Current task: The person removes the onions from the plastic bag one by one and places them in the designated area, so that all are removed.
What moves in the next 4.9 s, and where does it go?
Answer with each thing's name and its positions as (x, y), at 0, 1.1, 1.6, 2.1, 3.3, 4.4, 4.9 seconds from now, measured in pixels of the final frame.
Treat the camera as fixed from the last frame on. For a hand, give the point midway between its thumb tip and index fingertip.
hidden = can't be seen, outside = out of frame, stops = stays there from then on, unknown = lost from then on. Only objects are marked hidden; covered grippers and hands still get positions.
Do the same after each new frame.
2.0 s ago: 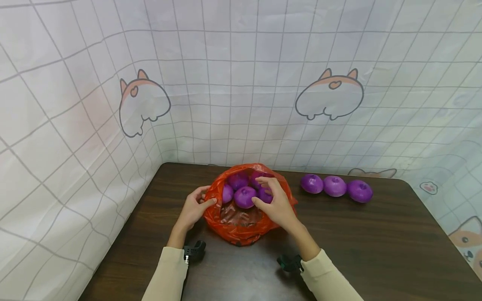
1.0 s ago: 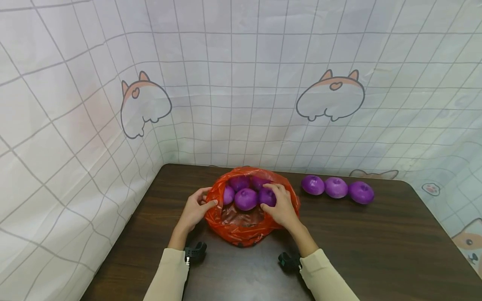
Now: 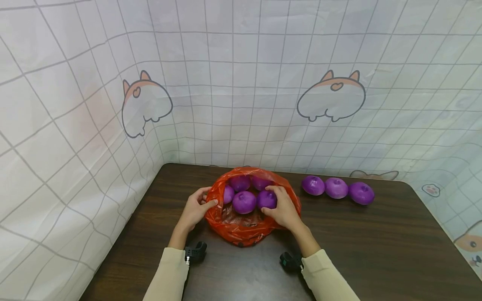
purple onion: (267, 200) (265, 190) (270, 186) (278, 184) (312, 189) (319, 197) (318, 202)
right hand: (262, 196) (261, 188) (266, 184) (273, 182) (306, 186) (313, 194) (310, 199)

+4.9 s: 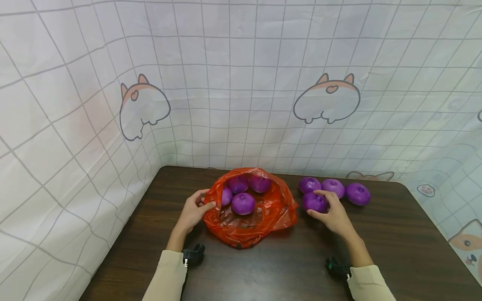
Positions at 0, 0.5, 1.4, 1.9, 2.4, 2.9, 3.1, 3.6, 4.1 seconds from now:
right hand: (308, 200) (306, 203) (308, 202) (313, 197) (308, 188) (270, 198) (261, 198) (247, 196) (241, 200)

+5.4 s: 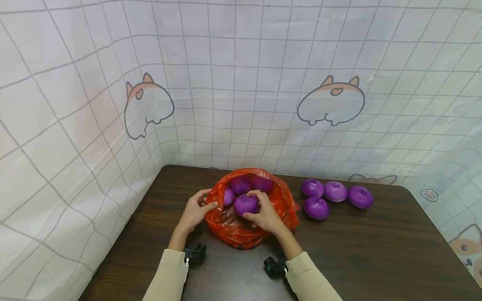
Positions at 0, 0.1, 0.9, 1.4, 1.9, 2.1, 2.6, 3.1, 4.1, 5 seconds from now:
purple onion: (246, 206) (246, 204) (251, 195) (257, 191) (264, 191) (270, 192) (286, 194) (304, 195) (338, 198) (343, 205)
right hand: (244, 203) (245, 201) (250, 194) (255, 190) (262, 190) (268, 191) (283, 193) (301, 194) (334, 195) (339, 201)

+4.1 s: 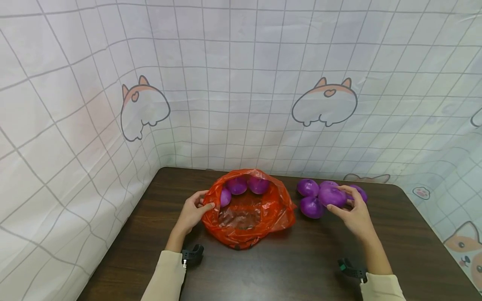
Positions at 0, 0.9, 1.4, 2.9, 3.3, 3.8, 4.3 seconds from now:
purple onion: (332, 197) (338, 204) (337, 208) stops
right hand: (329, 194) (334, 200) (333, 204) (332, 205) (333, 205) (336, 196) (302, 193)

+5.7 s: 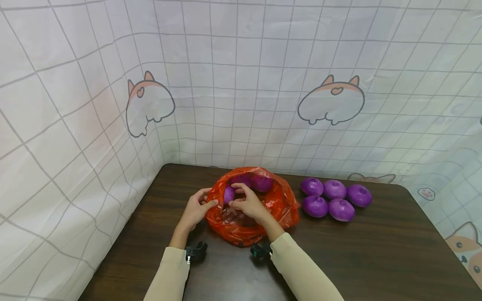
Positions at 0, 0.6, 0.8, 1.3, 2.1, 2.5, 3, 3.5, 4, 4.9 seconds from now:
purple onion: (229, 195) (230, 194) (230, 194) (230, 194) (234, 198) (246, 195) (265, 193) (293, 193) (318, 195) (350, 196)
right hand: (230, 192) (228, 191) (228, 191) (227, 192) (233, 194) (246, 193) (265, 192) (292, 193) (316, 194) (346, 194)

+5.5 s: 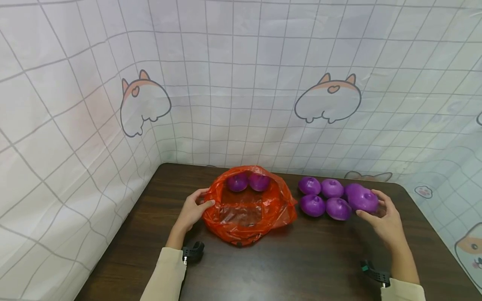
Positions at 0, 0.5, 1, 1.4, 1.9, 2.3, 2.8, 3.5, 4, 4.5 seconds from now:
purple onion: (363, 201) (368, 208) (367, 213) stops
right hand: (358, 198) (362, 203) (362, 209) (360, 210) (359, 209) (359, 209) (362, 207) (352, 186) (272, 194) (242, 187)

